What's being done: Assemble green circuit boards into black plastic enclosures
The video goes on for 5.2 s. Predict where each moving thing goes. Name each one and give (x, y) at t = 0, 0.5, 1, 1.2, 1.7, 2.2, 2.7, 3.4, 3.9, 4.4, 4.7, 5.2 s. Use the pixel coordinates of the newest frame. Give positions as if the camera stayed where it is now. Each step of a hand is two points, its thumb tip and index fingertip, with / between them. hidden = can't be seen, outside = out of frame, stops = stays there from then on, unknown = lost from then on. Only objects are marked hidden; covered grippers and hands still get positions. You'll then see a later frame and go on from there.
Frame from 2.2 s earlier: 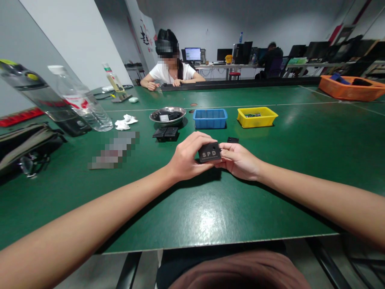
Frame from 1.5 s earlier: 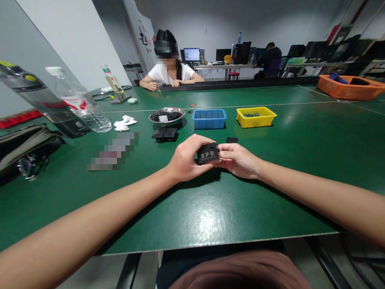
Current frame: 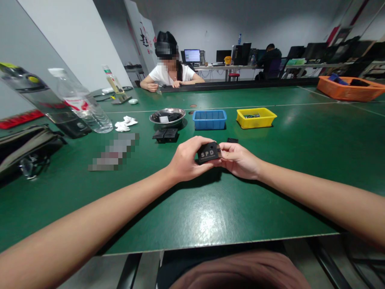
green circuit board: (220, 152) (220, 153) (221, 153) (221, 152) hidden hidden hidden (206, 150) (207, 152) (208, 151) (208, 156) hidden
flat black enclosure lid: (232, 140) (232, 140) (232, 140) (232, 140) (232, 140) (232, 140) (232, 140) (232, 140) (235, 141) (226, 141) (215, 152) (212, 153)
left hand: (219, 162)/(214, 147) (218, 161)/(215, 147) (218, 162)/(215, 148) (218, 162)/(216, 148) (219, 162)/(218, 149) (220, 165)/(218, 150) (220, 163)/(220, 148) (216, 156)/(213, 146) (214, 157)/(208, 152) (210, 160)/(211, 149) (217, 163)/(215, 149) (213, 158)/(211, 152)
right hand: (219, 155)/(219, 154) (217, 152)/(219, 154) (217, 150)/(217, 154) (217, 150)/(217, 154) (218, 155)/(217, 154) (220, 157)/(217, 155) (218, 154)/(215, 153) (214, 157)/(209, 154) (230, 145)/(228, 143) (227, 148)/(224, 142) (219, 156)/(218, 153) (218, 157)/(220, 160)

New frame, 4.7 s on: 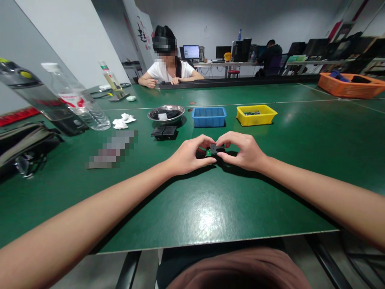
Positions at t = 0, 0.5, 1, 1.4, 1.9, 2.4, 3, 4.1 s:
black SPD plastic enclosure: (206, 155) (206, 154) (211, 155) (212, 154) (211, 154) (211, 154) (213, 158) (179, 133)
left hand: (217, 161)/(215, 147) (213, 156)/(210, 149) (211, 155)/(210, 150) (210, 153)/(211, 148) (209, 151)/(211, 147) (210, 156)/(213, 150) (210, 158)/(210, 151) (211, 164)/(205, 166)
right hand: (219, 154)/(217, 151) (218, 154)/(220, 158) (218, 156)/(215, 157) (218, 155)/(215, 154) (217, 154)/(214, 152) (217, 156)/(216, 156) (217, 160)/(211, 154) (186, 137)/(181, 131)

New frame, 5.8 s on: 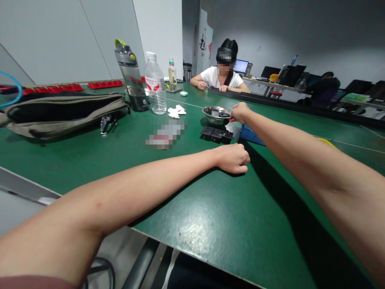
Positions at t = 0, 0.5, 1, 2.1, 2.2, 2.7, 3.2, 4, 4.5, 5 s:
steel bowl: (217, 115) (228, 115) (247, 201) (247, 211) (247, 211) (247, 211) (219, 121) (218, 117) stops
black SPD plastic enclosure: hidden hidden (261, 204) (270, 166) (284, 162) (286, 191) stops
blue plastic bin: (251, 136) (251, 136) (251, 136) (251, 136) (251, 136) (251, 136) (251, 136) (251, 136) (255, 130) (257, 177)
left hand: (244, 167)/(237, 169) (238, 158)/(232, 159) (239, 157)/(234, 155) (235, 156)/(230, 160) (234, 156)/(228, 160) (236, 157)/(229, 160) (239, 162)/(235, 160) (233, 159)/(227, 164) (233, 157)/(227, 162) (234, 157)/(226, 159)
right hand: (226, 115)/(228, 111) (240, 111)/(235, 100) (249, 166)/(243, 157) (276, 171)/(258, 153) (283, 166)/(269, 153) (254, 175)/(241, 168) (237, 121)/(230, 115) (256, 113)/(254, 113) (272, 133)/(268, 123) (257, 147)/(243, 137)

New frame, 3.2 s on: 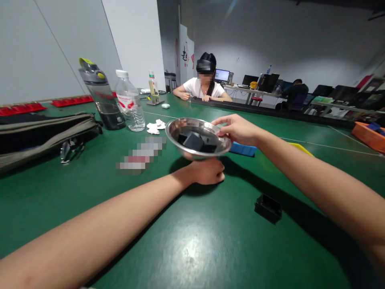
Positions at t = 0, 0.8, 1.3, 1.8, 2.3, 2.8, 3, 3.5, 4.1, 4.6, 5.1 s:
steel bowl: (198, 140) (200, 131) stops
blue plastic bin: (243, 148) (243, 148) (238, 140) (240, 194) (236, 200) (219, 208) (211, 213) (208, 214) (231, 152) (247, 137) (257, 137)
flat black enclosure lid: hidden hidden hidden (232, 201) (232, 201) (219, 209) (226, 187) (251, 187) (251, 192) stops
yellow plastic bin: (299, 150) (299, 150) (299, 150) (299, 150) (299, 150) (299, 150) (299, 150) (299, 150) (299, 150) (299, 150) (290, 151)
left hand: (224, 176)/(220, 174) (218, 174)/(212, 180) (218, 172)/(212, 177) (219, 172)/(212, 174) (218, 172)/(211, 174) (214, 171)/(209, 174) (216, 170)/(210, 175) (218, 167)/(209, 173) stops
right hand: (216, 137)/(209, 131) (237, 125)/(235, 125) (253, 143)/(249, 133) (238, 162)/(224, 152) (227, 204)/(227, 196) (224, 213)/(213, 211) (229, 189)/(218, 188) (250, 176)/(245, 180) (249, 148)/(239, 141) (258, 141)/(254, 142) (269, 147)/(266, 139)

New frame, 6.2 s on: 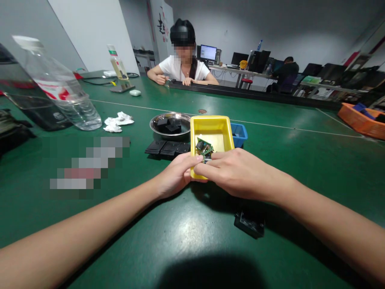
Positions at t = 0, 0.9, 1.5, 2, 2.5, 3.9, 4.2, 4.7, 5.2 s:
black SPD plastic enclosure: (250, 224) (250, 224) (250, 224) (250, 224) (250, 224) (250, 224) (250, 224) (222, 179) (219, 181)
flat black enclosure lid: (233, 198) (233, 198) (233, 198) (233, 198) (233, 198) (247, 176) (260, 174) stops
yellow plastic bin: (212, 144) (216, 151) (213, 149) (210, 149) (248, 125) (278, 141) stops
green circuit board: hidden (212, 146) (199, 228) (206, 204) (206, 204) (204, 180) (201, 176) (207, 165) (222, 167)
left hand: (205, 156)/(211, 160) (209, 162)/(215, 161) (208, 157)/(215, 158) (200, 152)/(209, 162) (185, 138)/(208, 160) (216, 194)/(209, 177) (212, 185)/(208, 175) (212, 172)/(211, 165) (218, 181)/(226, 170)
right hand: (208, 174)/(201, 173) (220, 147)/(222, 152) (210, 216)/(215, 220) (221, 182)/(220, 173) (231, 140)/(235, 139) (252, 177)/(254, 181) (262, 211)/(256, 200) (228, 175)/(226, 173) (221, 193)/(220, 172)

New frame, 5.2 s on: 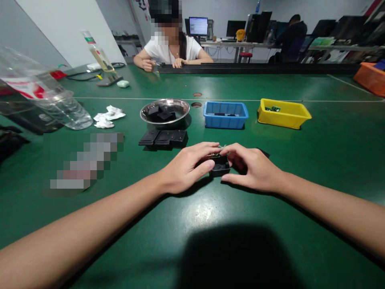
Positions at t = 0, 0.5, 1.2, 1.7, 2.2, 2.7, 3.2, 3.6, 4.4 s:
black SPD plastic enclosure: (219, 165) (216, 163) (216, 161) (211, 161) (221, 164) (220, 161) (221, 162) (221, 160) (222, 164)
green circuit board: (220, 150) (233, 153) (236, 149) (238, 141) stops
left hand: (217, 165)/(225, 154) (221, 173)/(215, 160) (216, 169)/(216, 156) (214, 169)/(220, 154) (222, 176)/(220, 161) (217, 171)/(221, 159) (221, 171)/(224, 160) (222, 171)/(224, 158) (220, 174)/(224, 160)
right hand: (222, 177)/(219, 157) (231, 158)/(233, 155) (238, 148)/(246, 151) (228, 177)/(225, 157) (225, 175)/(221, 160) (227, 174)/(222, 156) (227, 173)/(222, 158) (226, 171)/(222, 155) (227, 177)/(222, 157)

